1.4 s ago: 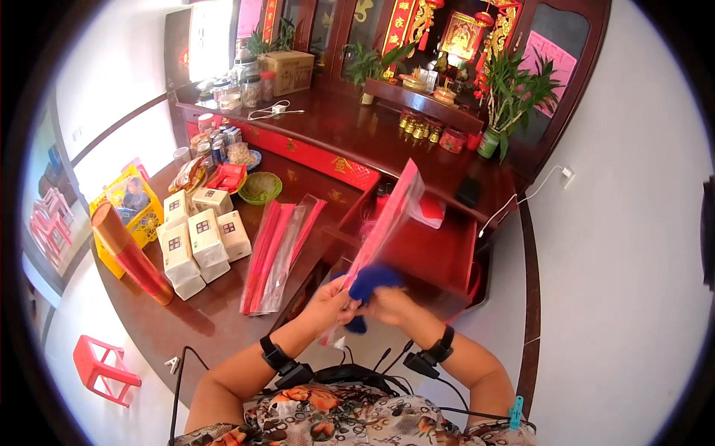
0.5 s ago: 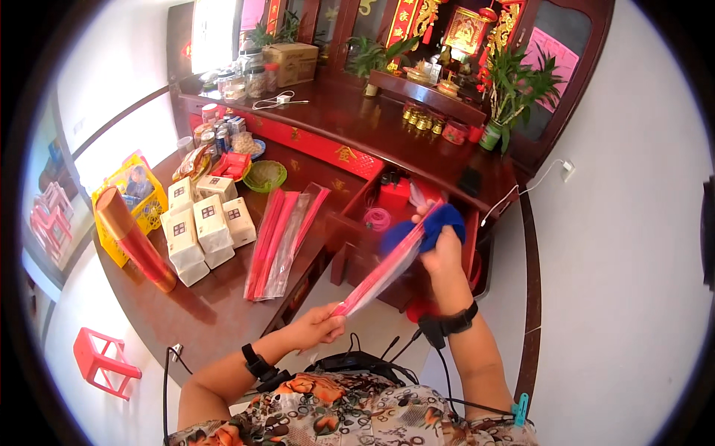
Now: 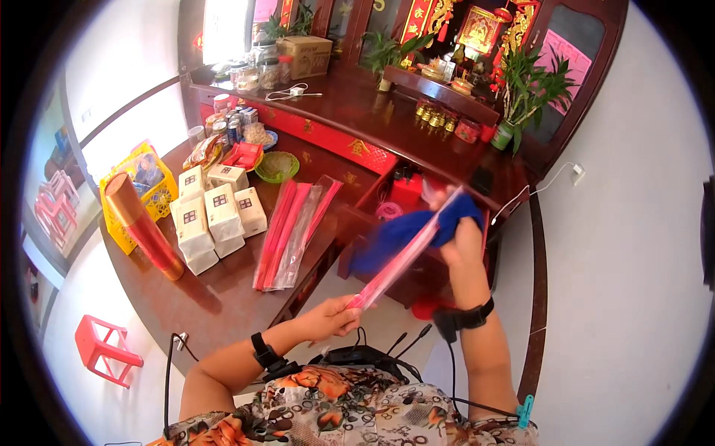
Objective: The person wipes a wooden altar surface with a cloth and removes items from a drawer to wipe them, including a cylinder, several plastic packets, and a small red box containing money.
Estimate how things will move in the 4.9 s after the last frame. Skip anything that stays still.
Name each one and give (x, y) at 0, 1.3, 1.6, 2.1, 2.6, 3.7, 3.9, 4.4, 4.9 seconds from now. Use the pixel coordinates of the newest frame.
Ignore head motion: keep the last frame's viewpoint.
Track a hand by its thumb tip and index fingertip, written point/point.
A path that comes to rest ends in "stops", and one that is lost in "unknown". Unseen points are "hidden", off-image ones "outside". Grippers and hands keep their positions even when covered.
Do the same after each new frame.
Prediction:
pink incense packet in clear plastic: (402, 256) (312, 196) (308, 214) (294, 230) (288, 241) stops
blue cloth: (422, 230) (364, 293) (380, 294) (441, 273) (437, 271) (440, 269) (438, 251) (361, 267) (351, 264)
coil of pink cord: (389, 212) (389, 212) (389, 212) (389, 212) (394, 214) (393, 225) (384, 241) (343, 267) (336, 251)
left hand: (361, 307)/(374, 303) (331, 227)/(340, 221) (316, 220)/(326, 221) (301, 240)/(289, 215) (394, 225)/(399, 214) (378, 215)/(384, 213) (372, 231)/(380, 227) (347, 248)/(358, 243) (322, 231)/(353, 235)
right hand: (459, 192)/(447, 186) (350, 291)/(359, 300) (374, 282)/(370, 282) (447, 270)/(451, 244) (441, 268)/(446, 256) (448, 261)/(452, 247) (433, 245)/(439, 223) (356, 263)/(351, 251) (359, 265)/(351, 227)

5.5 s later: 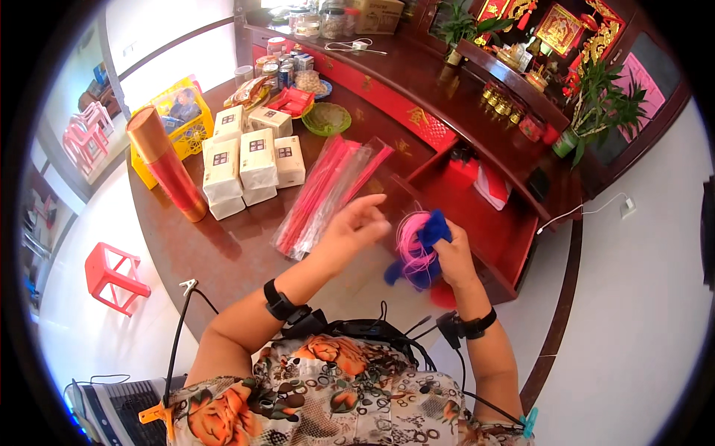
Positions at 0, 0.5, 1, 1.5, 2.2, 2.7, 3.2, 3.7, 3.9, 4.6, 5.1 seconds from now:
blue cloth: (431, 240) (423, 252) (407, 267) (474, 249) (467, 261) (461, 256) (466, 259) (469, 261) (475, 256) (423, 254) (423, 245)
coil of pink cord: (414, 242) (383, 228) (373, 230) (246, 224) stops
teal battery pack: hidden hidden hidden hidden hidden hidden (444, 194) (455, 239) (450, 238) (417, 236) (411, 247)
left hand: (386, 228)/(388, 202) (372, 220)/(377, 217) (354, 223)/(358, 220) (240, 222)/(231, 212) (435, 197)/(436, 187) (397, 205)/(395, 204) (433, 201)/(441, 196) (436, 249)/(454, 215) (439, 258)/(452, 236) (414, 254)/(421, 231) (408, 257)/(414, 239)
right hand: (428, 236)/(419, 219) (433, 224)/(426, 206) (421, 245)/(410, 209) (490, 231)/(500, 204) (472, 272)/(484, 249) (467, 269)/(479, 247) (470, 271)/(482, 250) (475, 265)/(483, 248) (476, 254)/(482, 236) (432, 220)/(426, 198) (416, 229)/(416, 203)

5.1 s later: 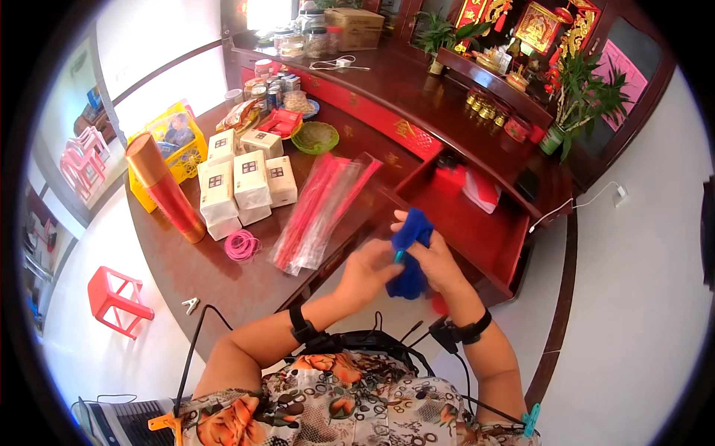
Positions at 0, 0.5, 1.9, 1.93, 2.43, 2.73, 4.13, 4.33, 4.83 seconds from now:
blue cloth: (410, 252) (406, 280) (397, 282) (398, 282) (481, 242) (447, 253) (488, 288) stops
teal battery pack: (399, 255) (416, 241) (382, 239) (383, 239) (269, 253) (230, 269) hidden hidden hidden
left hand: (397, 266)/(401, 247) (390, 262)/(403, 241) (389, 251)/(394, 244) (387, 250)/(393, 244) (267, 249)/(266, 236) (234, 274)/(229, 266) (437, 194)/(438, 167) (438, 183)/(431, 151) (437, 174)/(434, 154)
right hand: (401, 237)/(401, 212) (403, 246)/(403, 221) (390, 254)/(391, 232) (389, 258)/(389, 237) (495, 210)/(509, 191) (451, 261)/(455, 226) (493, 296)/(495, 275) (490, 296)/(492, 277) (486, 300)/(489, 279)

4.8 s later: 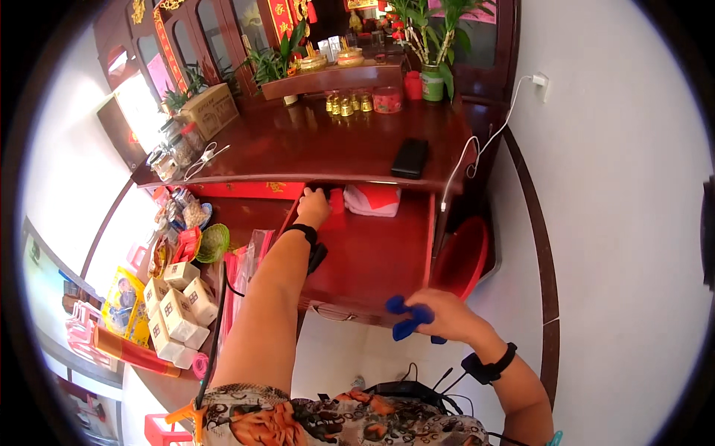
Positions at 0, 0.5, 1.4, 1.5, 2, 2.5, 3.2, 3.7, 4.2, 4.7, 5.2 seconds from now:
blue cloth: (409, 316) (410, 314) (370, 279) (377, 281) (364, 283) (350, 295) (332, 298) (335, 326) (374, 306) (396, 303) (397, 306)
metal spoons: (321, 191) (359, 249) (351, 276) (349, 281) (344, 296) (332, 273) (292, 271) (292, 286) (193, 266) (212, 321) (198, 232)
left hand: (330, 207)/(317, 189) (349, 243)/(348, 233) (359, 283)/(367, 274) (354, 287)/(362, 273) (355, 303)/(352, 275) (342, 296)/(352, 276) (318, 277)/(324, 266) (308, 288)/(325, 279) (213, 269)/(219, 269) (219, 325)/(217, 321) (208, 234)/(206, 230)
right hand: (420, 325)/(411, 302) (419, 327)/(411, 302) (360, 295)/(368, 264) (365, 296)/(370, 273) (355, 296)/(354, 271) (341, 258)/(341, 267) (317, 284)/(321, 272) (313, 297)/(317, 297) (361, 283)/(372, 283) (380, 284)/(388, 281) (383, 286)/(395, 278)

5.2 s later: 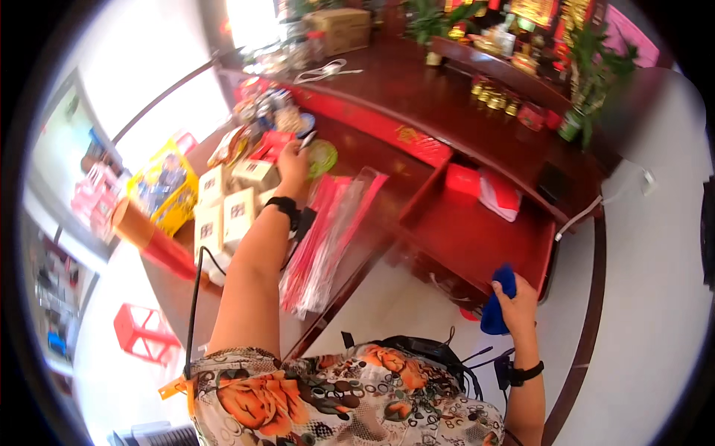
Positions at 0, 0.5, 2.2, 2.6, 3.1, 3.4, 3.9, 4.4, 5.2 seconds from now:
blue cloth: (498, 301) (497, 299) (522, 233) (465, 257) (452, 247) (470, 272) (488, 260) (449, 273) (470, 250)
metal spoons: (307, 140) (311, 165) stops
red tin box: (461, 184) (461, 184) (468, 275) (453, 278) (460, 289) (452, 283) (464, 283) (450, 294) (442, 223)
red tin lid: (464, 178) (464, 178) (472, 264) (456, 267) (462, 280) (454, 274) (468, 274) (459, 250) (442, 212)
left hand: (305, 146)/(302, 142) (434, 162)/(432, 136) (449, 287)/(473, 213) (447, 294)/(446, 215) (457, 309)/(465, 242) (452, 305)/(452, 233) (457, 305)/(458, 234) (455, 306)/(461, 238) (446, 230)/(418, 200)
right hand: (497, 279)/(505, 276) (494, 281)/(503, 276) (529, 236)/(531, 215) (466, 284)/(470, 242) (469, 264)/(470, 232) (475, 292)/(478, 250) (486, 268)/(486, 249) (458, 280)/(461, 253) (472, 265)/(484, 231)

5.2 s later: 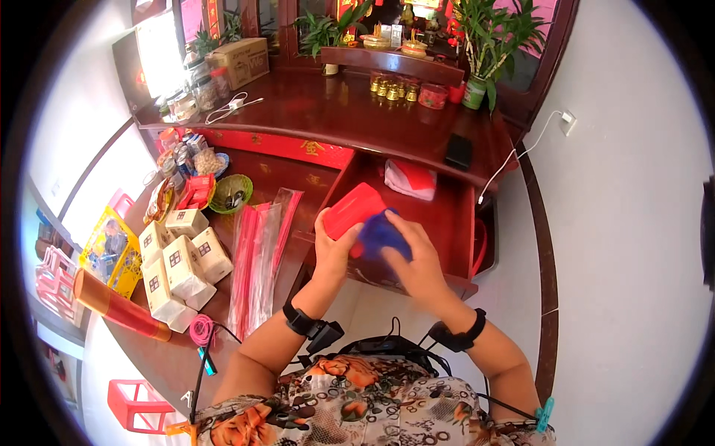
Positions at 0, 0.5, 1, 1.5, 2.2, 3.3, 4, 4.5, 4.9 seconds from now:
blue cloth: (382, 235) (400, 226) (425, 237) (420, 252) (418, 269) (441, 274) (430, 287) (430, 273) hidden
red tin box: (354, 219) (364, 223) (383, 239) (384, 255) (386, 278) (346, 259) (381, 301) (374, 291) (379, 311)
red tin lid: (352, 209) (363, 212) (384, 211) (386, 242) (393, 263) (433, 237) (389, 262) (374, 247) (382, 261)
left hand: (359, 224)/(331, 204) (384, 234)/(336, 198) (378, 242)/(355, 191) (385, 280)/(366, 208) (382, 306)/(369, 220) (339, 295)/(336, 216) (365, 336)/(364, 236) (364, 324)/(357, 239) (376, 340)/(378, 257)
right hand: (387, 248)/(391, 215) (387, 244)/(410, 202) (426, 224)/(420, 197) (406, 273)/(409, 212) (415, 291)/(408, 231) (440, 260)/(450, 223) (413, 283)/(392, 254) (425, 256)/(429, 250) (401, 315)/(385, 300)

